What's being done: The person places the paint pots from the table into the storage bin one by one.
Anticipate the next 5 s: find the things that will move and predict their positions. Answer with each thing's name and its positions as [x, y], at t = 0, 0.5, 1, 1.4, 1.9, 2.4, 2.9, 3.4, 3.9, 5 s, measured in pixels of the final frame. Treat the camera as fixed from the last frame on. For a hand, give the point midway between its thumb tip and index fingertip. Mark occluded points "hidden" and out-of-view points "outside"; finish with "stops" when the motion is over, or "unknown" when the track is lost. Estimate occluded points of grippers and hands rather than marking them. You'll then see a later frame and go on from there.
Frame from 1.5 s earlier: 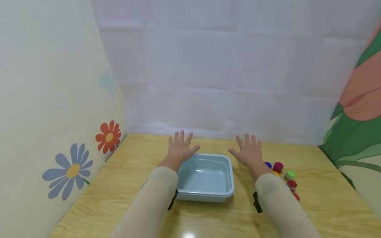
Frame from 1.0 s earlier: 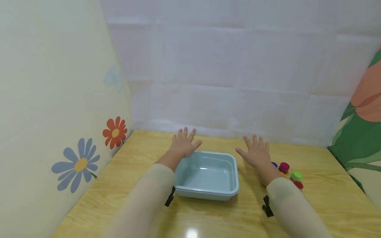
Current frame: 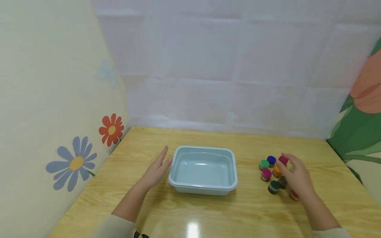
bright red paint pot: [294, 195] [294, 195] [294, 195] [296, 193] [297, 193] [285, 176] [241, 156] [209, 154] [192, 156] [186, 164]
left hand: [158, 150] [160, 158] [163, 162] [163, 162] stops
right hand: [266, 156] [277, 169] [285, 178] [281, 184] [281, 185] [270, 171] [227, 153] [195, 152] [178, 154] [173, 164]

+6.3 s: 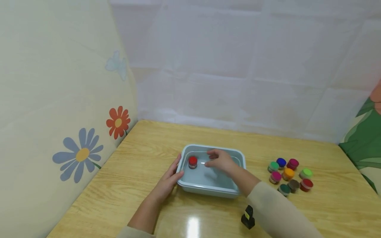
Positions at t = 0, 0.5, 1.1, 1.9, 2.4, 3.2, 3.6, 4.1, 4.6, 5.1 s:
dark red paint pot: [306, 185] [306, 185] [306, 185] [306, 185] [306, 185] [306, 184] [306, 184] [308, 183] [307, 172] [287, 163]
right hand: [194, 158] [206, 152] [232, 149] [277, 158] [291, 168] [292, 176] [290, 178] [292, 177] [291, 167] [270, 158]

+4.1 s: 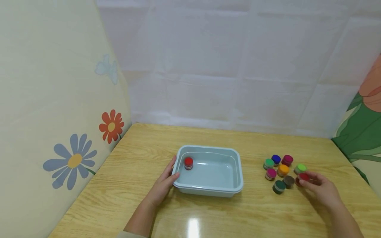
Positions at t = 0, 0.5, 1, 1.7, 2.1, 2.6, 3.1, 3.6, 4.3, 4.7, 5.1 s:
dark red paint pot: [302, 178] [301, 168] [281, 160] [241, 156] [225, 154] [211, 155] [203, 155] [200, 158] [198, 164] stops
right hand: [288, 173] [286, 163] [265, 155] [227, 152] [211, 151] [197, 151] [189, 153] [186, 158] [184, 162] [184, 163] [186, 159]

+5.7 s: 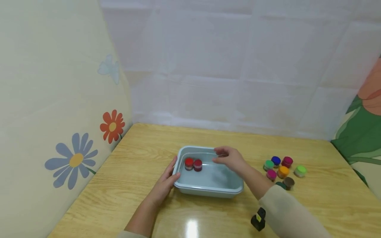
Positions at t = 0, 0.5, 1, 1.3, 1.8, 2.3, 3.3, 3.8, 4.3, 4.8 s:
brown paint pot: [288, 183] [288, 183] [288, 183] [288, 183] [288, 183] [288, 183] [288, 183] [288, 182] [290, 180] [284, 173]
right hand: [201, 154] [216, 152] [238, 155] [251, 158] [269, 166] [277, 171] [274, 177] [273, 177] [276, 175] [269, 168]

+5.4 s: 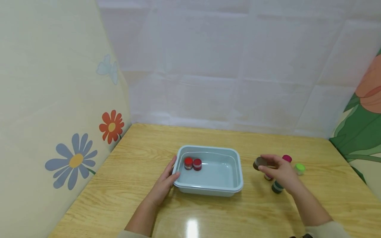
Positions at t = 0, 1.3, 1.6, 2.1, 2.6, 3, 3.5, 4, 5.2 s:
brown paint pot: [260, 163] [218, 156] [212, 157] [209, 161] [209, 163] stops
right hand: [246, 160] [204, 154] [199, 155] [195, 158] [195, 162] [194, 162] [194, 161] [195, 158] [224, 150]

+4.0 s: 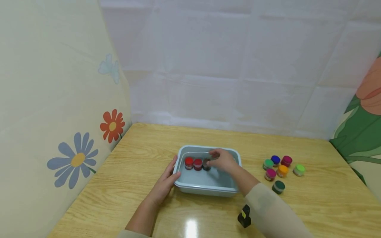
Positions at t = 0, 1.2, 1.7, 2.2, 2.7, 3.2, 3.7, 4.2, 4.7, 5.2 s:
dark green paint pot: [279, 187] [279, 187] [279, 187] [279, 187] [279, 187] [278, 187] [278, 187] [278, 186] [274, 176] [255, 164]
right hand: [196, 158] [225, 151] [242, 155] [255, 164] [261, 173] [263, 177] [263, 180] [262, 179] [258, 171] [240, 159]

